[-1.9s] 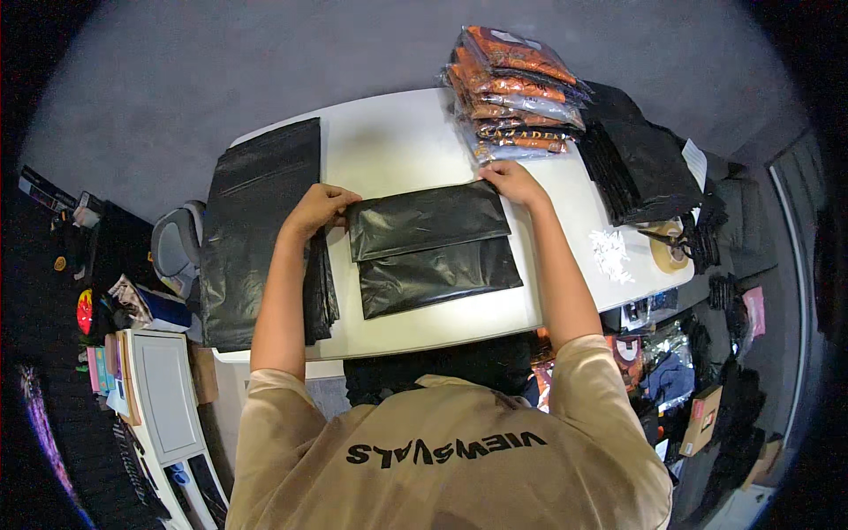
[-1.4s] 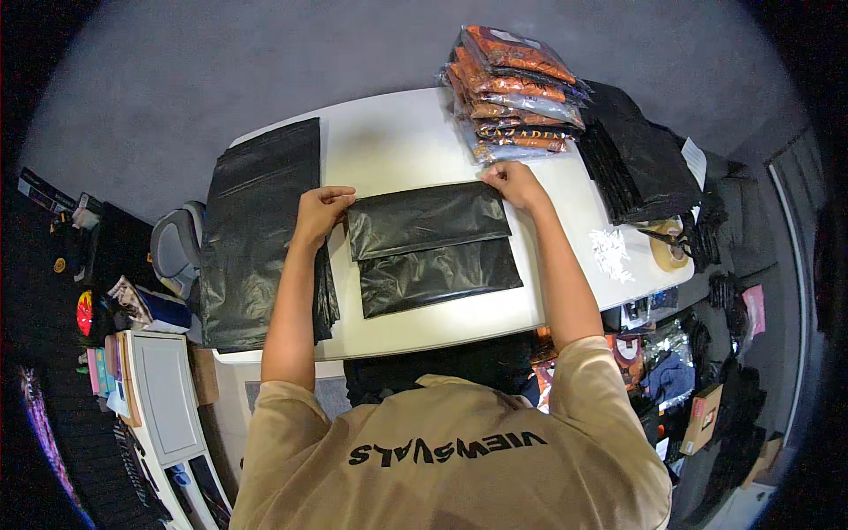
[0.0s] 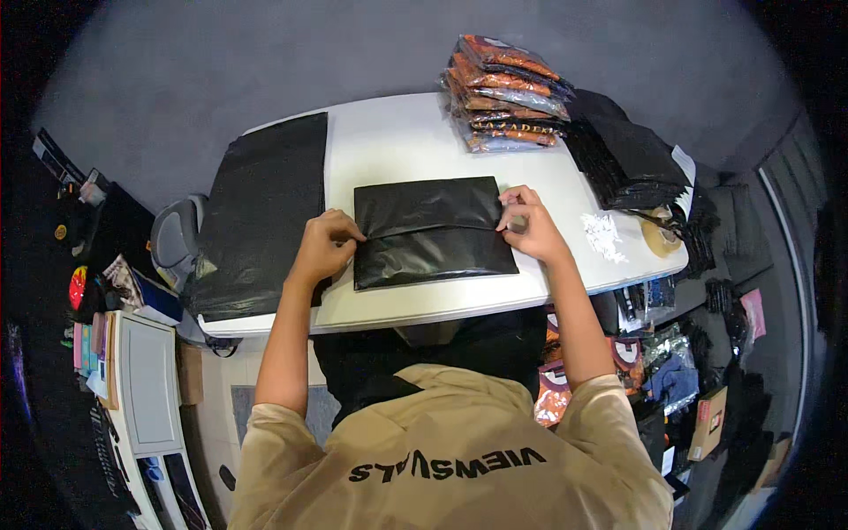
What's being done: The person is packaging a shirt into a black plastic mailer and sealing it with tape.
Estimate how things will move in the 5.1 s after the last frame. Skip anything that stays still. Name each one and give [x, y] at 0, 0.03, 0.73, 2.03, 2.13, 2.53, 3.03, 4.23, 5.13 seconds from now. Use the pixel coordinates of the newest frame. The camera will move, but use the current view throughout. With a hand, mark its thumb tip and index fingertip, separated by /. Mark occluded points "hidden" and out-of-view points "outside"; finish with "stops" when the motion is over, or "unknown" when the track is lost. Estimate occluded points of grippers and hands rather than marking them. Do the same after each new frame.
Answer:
left hand: [352, 234]/[358, 228] [351, 230]/[358, 225] [364, 175]/[349, 189] [351, 245]/[357, 226] [352, 244]/[356, 228] [349, 245]/[350, 238] [407, 168]/[396, 176] [364, 174]/[345, 184] [352, 245]/[353, 237]
right hand: [505, 229]/[506, 223] [506, 230]/[506, 224] [468, 172]/[485, 184] [496, 225]/[498, 217] [497, 225]/[498, 217] [498, 230]/[499, 223] [425, 170]/[431, 175] [478, 164]/[487, 156] [498, 229]/[499, 221]

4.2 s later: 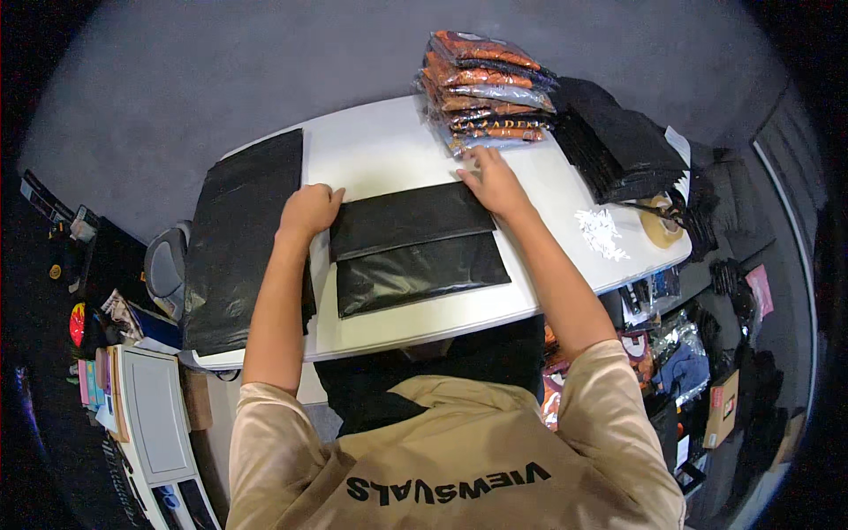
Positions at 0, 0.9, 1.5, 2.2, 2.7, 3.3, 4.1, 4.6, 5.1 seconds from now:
small white paper label: hidden hidden hidden hidden hidden [469, 193] [412, 214] stops
left hand: [342, 191]/[325, 203] [335, 268]/[335, 260] [390, 230]/[389, 230] [573, 238]/[571, 221] [577, 232]/[581, 225] [455, 198]/[455, 195] [396, 222]/[399, 219] [405, 212]/[407, 199] [402, 220]/[401, 212]
right hand: [460, 169]/[469, 160] [486, 237]/[486, 229] [546, 279]/[545, 255] [584, 243]/[587, 218] [583, 243]/[586, 213] [498, 183]/[473, 188] [421, 209]/[420, 211] stops

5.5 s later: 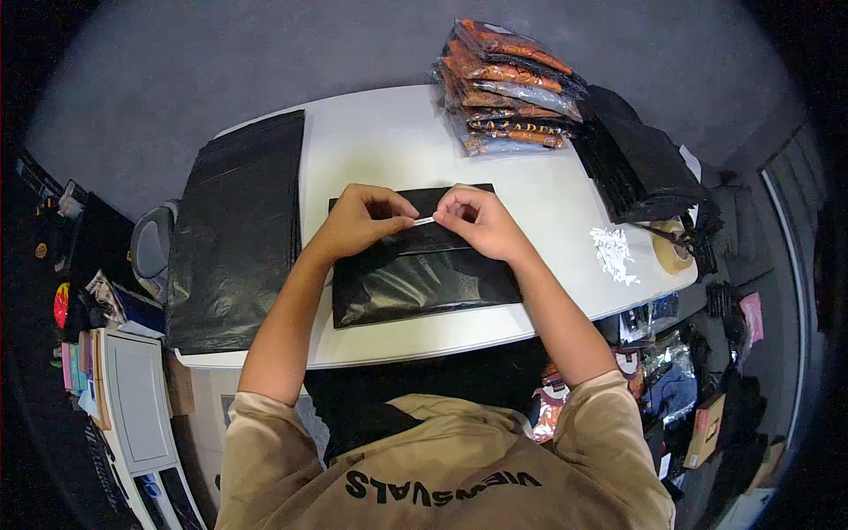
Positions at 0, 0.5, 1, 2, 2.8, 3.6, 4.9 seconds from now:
small white paper label: [424, 220] [421, 244] stops
left hand: [409, 225]/[410, 218] [405, 241]/[406, 237] [409, 252]/[411, 243] [407, 259]/[405, 246] [405, 259]/[404, 247] [365, 179]/[353, 203] [622, 301]/[622, 296]
right hand: [435, 220]/[437, 219] [439, 238]/[440, 231] [440, 249]/[438, 242] [443, 253]/[441, 241] [443, 253]/[440, 244] [461, 228]/[478, 238] [600, 321]/[619, 316]

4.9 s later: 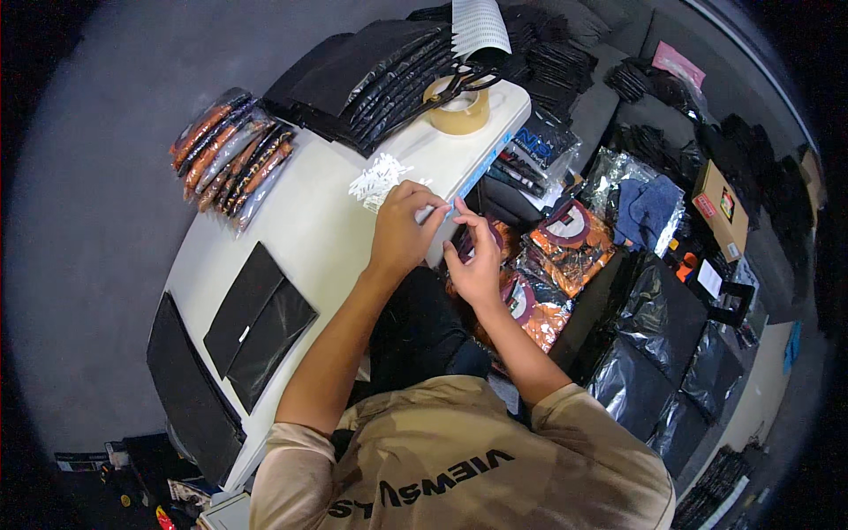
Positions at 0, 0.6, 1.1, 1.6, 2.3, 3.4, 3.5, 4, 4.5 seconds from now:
piece of clear tape: [448, 212] [402, 225] [226, 269] [222, 284] [232, 291] [224, 284] [226, 285] [226, 298] [229, 300]
left hand: [442, 209]/[437, 205] [380, 225]/[380, 217] [223, 277]/[218, 267] [218, 296]/[214, 285] [228, 299]/[224, 292] [213, 296]/[213, 293] [217, 297]/[215, 294] [227, 300]/[220, 294] [226, 299]/[228, 298]
right hand: [447, 243]/[458, 222] [452, 224]/[460, 212] [236, 275]/[230, 260] [229, 282]/[227, 274] [236, 285]/[238, 280] [238, 276]/[233, 266] [237, 276]/[233, 266] [238, 302]/[228, 296] [236, 298]/[228, 296]

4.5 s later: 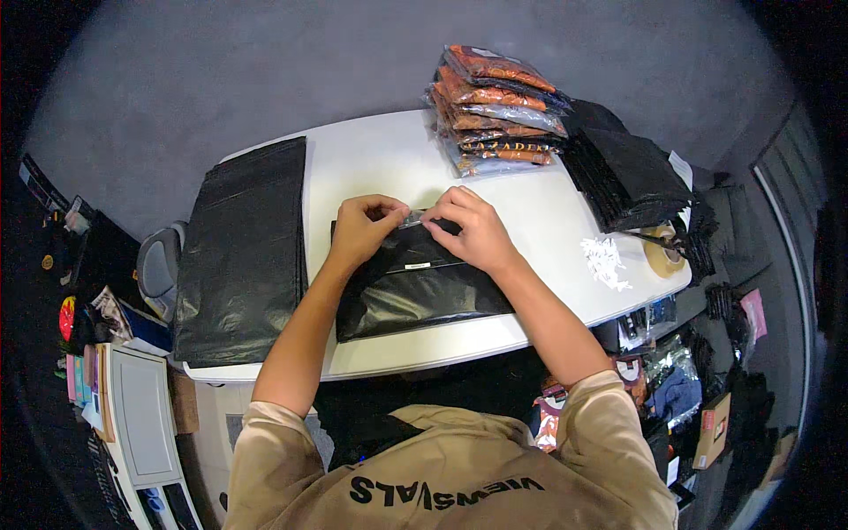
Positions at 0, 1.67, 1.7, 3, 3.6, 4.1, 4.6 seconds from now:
piece of clear tape: [413, 217] [418, 225] [417, 225] [420, 258] stops
left hand: [405, 213]/[402, 212] [404, 217]/[399, 216] [405, 218]/[401, 217] [406, 258]/[405, 251] [407, 261]/[406, 253] stops
right hand: [432, 225]/[430, 218] [435, 236]/[435, 230] [436, 238]/[436, 232] [441, 270]/[438, 260] stops

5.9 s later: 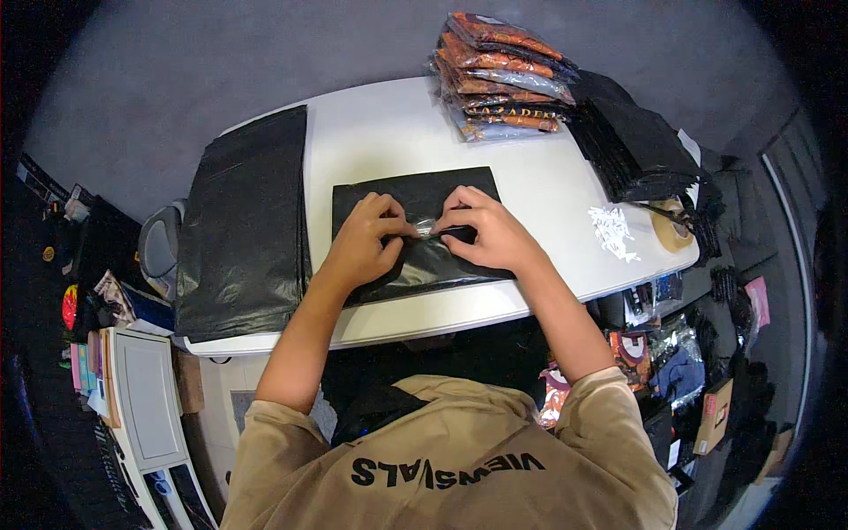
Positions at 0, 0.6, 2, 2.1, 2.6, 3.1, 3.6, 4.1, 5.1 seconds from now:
left hand: [393, 243]/[412, 233] [384, 233]/[403, 219] [394, 243]/[411, 235] [388, 240]/[406, 231] [399, 237]/[414, 226] [389, 243]/[406, 234] [387, 232]/[398, 226] [402, 193]/[402, 184] [358, 166]/[337, 187]
right hand: [450, 242]/[441, 229] [449, 228]/[444, 216] [444, 239]/[440, 231] [449, 232]/[445, 225] [441, 240]/[437, 230] [445, 234]/[444, 226] [445, 227]/[443, 219] [438, 206]/[437, 195] [455, 160]/[465, 169]

